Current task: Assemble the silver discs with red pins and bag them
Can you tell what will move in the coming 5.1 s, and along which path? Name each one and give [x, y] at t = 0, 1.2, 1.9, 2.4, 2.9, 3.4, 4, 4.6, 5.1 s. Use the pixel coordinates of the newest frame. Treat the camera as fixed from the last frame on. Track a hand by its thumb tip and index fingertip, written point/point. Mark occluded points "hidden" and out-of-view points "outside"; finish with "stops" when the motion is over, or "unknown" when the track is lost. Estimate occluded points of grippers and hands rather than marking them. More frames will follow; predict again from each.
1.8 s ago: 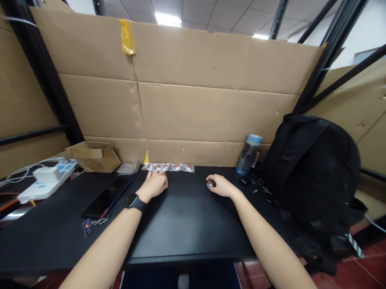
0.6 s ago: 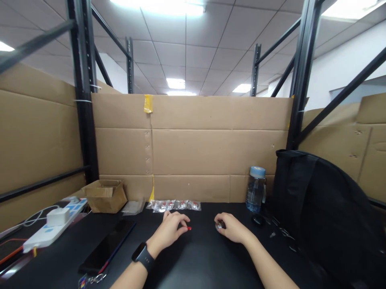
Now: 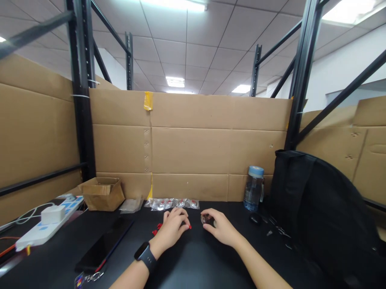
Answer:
silver disc: [205, 218] [196, 217] [194, 219] [195, 218] [197, 220] [196, 223] [194, 223] [200, 230] [201, 232]
red pin: [189, 227] [192, 219] [192, 221] [192, 220] [195, 221] [194, 225] [197, 223] [204, 229] [203, 230]
left hand: [188, 225]/[189, 228] [191, 220]/[193, 222] [192, 222]/[194, 222] [191, 221]/[194, 222] [193, 220]/[195, 221] [195, 233]/[197, 216] [196, 235]/[195, 217] [153, 235]/[158, 231] [156, 235]/[159, 231]
right hand: [206, 226]/[202, 216] [195, 228]/[197, 214] [194, 230]/[197, 218] [195, 227]/[199, 217] [198, 221]/[197, 223] [198, 223]/[198, 227] [203, 222]/[203, 224] [206, 225]/[206, 227] [216, 223]/[214, 218]

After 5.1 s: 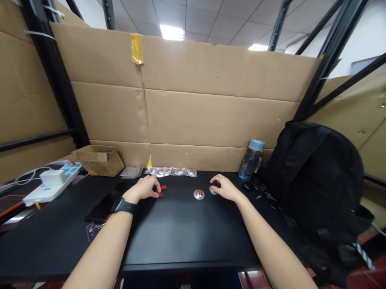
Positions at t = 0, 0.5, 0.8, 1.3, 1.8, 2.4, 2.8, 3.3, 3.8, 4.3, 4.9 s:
silver disc: [213, 190] [214, 189] [214, 189] [209, 183] [198, 183] stops
red pin: [160, 195] [161, 195] [162, 195] [178, 183] [188, 186] [185, 180] [187, 182] [192, 190] [189, 185] stops
left hand: [157, 196]/[160, 193] [160, 195]/[162, 192] [160, 195]/[162, 193] [177, 182]/[177, 182] [189, 188]/[188, 186] [184, 180]/[186, 175] [186, 182]/[186, 173] [192, 191]/[189, 188] [190, 185]/[191, 185] [189, 183]/[192, 181] [188, 183]/[193, 179]
right hand: [213, 188]/[211, 184] [215, 195]/[211, 187] [215, 195]/[212, 189] [212, 190]/[208, 183] [201, 192]/[198, 181] [199, 193]/[197, 182] stops

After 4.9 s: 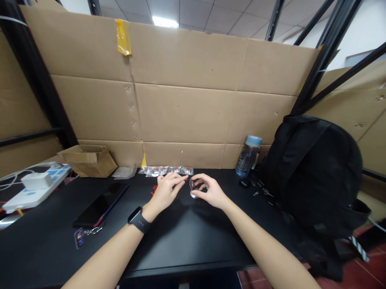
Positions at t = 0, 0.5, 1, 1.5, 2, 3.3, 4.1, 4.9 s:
silver disc: [191, 184] [191, 183] [191, 185] [191, 186] [190, 187] [186, 194] [187, 202] [182, 199]
red pin: [184, 181] [187, 185] [189, 186] [188, 187] [188, 187] [188, 194] hidden hidden
left hand: [184, 182]/[189, 177] [185, 185]/[186, 184] [186, 185]/[188, 185] [188, 187]/[189, 187] [187, 187]/[188, 188] [191, 198]/[191, 196] [185, 197]/[190, 199] [183, 194]/[180, 198]
right hand: [193, 193]/[192, 180] [193, 192]/[193, 179] [192, 195]/[192, 179] [191, 196]/[191, 180] [190, 197]/[190, 181] [191, 192]/[192, 195] [199, 192]/[192, 193] [199, 191]/[199, 194]

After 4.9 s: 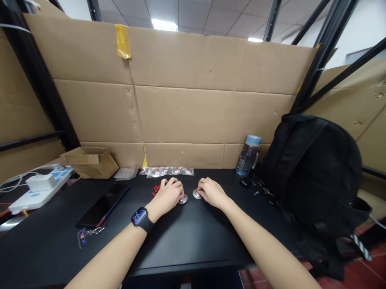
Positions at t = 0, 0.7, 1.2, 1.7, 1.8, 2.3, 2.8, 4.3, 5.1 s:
silver disc: [197, 194] [197, 194] [198, 195] [198, 196] [198, 196] [198, 196] [199, 194] [197, 196] [192, 183]
silver disc: [183, 199] [180, 198] [181, 199] [179, 198] [179, 198] [179, 198] [179, 198] [180, 197] [190, 183]
red pin: hidden hidden hidden [200, 193] [200, 193] [200, 193] [201, 192] hidden [197, 182]
small clear plastic bag: [126, 172] [126, 172] [126, 172] [129, 173] [129, 173] [129, 171] [132, 158] [192, 178] hidden
left hand: [183, 194]/[181, 198] [179, 194]/[179, 197] [181, 191]/[180, 190] [123, 179]/[128, 173] [125, 181]/[130, 173] [134, 181]/[137, 175] [140, 169]/[140, 160] [179, 190]/[179, 194] [187, 183]/[187, 185]
right hand: [199, 191]/[200, 194] [199, 192]/[197, 192] [201, 193]/[201, 194] [201, 193]/[201, 195] [201, 193]/[201, 195] [201, 194]/[201, 195] [201, 193]/[201, 195] [200, 193]/[200, 195] [194, 183]/[194, 185]

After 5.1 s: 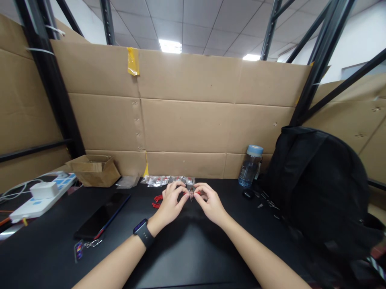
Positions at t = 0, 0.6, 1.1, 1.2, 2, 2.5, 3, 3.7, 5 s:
silver disc: [193, 194] [193, 195] [194, 195] [194, 195] [204, 186] [205, 187] [205, 187] [208, 196] [199, 208]
silver disc: [191, 194] [191, 195] [192, 195] [192, 195] [203, 186] [203, 187] [203, 187] [206, 197] [198, 209]
red pin: [198, 193] [197, 194] [198, 195] [198, 195] [209, 188] [209, 189] [209, 189] [211, 194] [200, 204]
red pin: hidden [188, 195] [190, 195] [190, 195] [199, 187] [199, 188] [199, 187] hidden hidden
small clear plastic bag: hidden hidden hidden hidden [195, 193] [198, 202] [196, 207] [199, 209] [195, 203]
left hand: [188, 194]/[188, 195] [188, 194]/[188, 195] [189, 194]/[188, 195] [188, 192]/[189, 194] [191, 205]/[192, 192] [192, 214]/[192, 207] [190, 219]/[187, 215] [198, 242]/[203, 216] [197, 241]/[205, 218]
right hand: [195, 195]/[195, 196] [194, 197]/[191, 188] [192, 205]/[192, 188] [193, 205]/[192, 188] [204, 195]/[203, 180] [205, 197]/[203, 181] [205, 196]/[203, 181] [211, 204]/[206, 196] [206, 211]/[202, 210]

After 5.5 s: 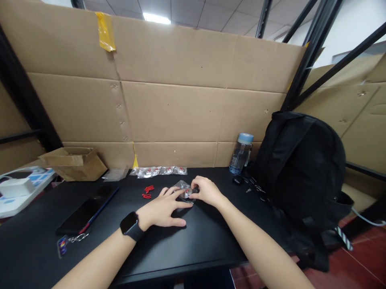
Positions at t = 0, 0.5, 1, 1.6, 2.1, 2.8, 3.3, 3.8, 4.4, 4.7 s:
left hand: [185, 225]/[193, 206] [182, 225]/[189, 209] [180, 225]/[187, 207] [174, 197]/[181, 192] [176, 187]/[175, 187] [177, 188]/[178, 185] [180, 189]/[181, 187] [181, 193]/[183, 187] [178, 190]/[183, 189] [178, 191]/[182, 193]
right hand: [190, 198]/[193, 191] [186, 196]/[190, 188] [188, 191]/[190, 185] [192, 191]/[188, 187] [191, 186]/[191, 189] [190, 187]/[190, 182] [187, 187]/[184, 187] [188, 192]/[187, 186] [189, 191]/[185, 192] [188, 192]/[186, 193]

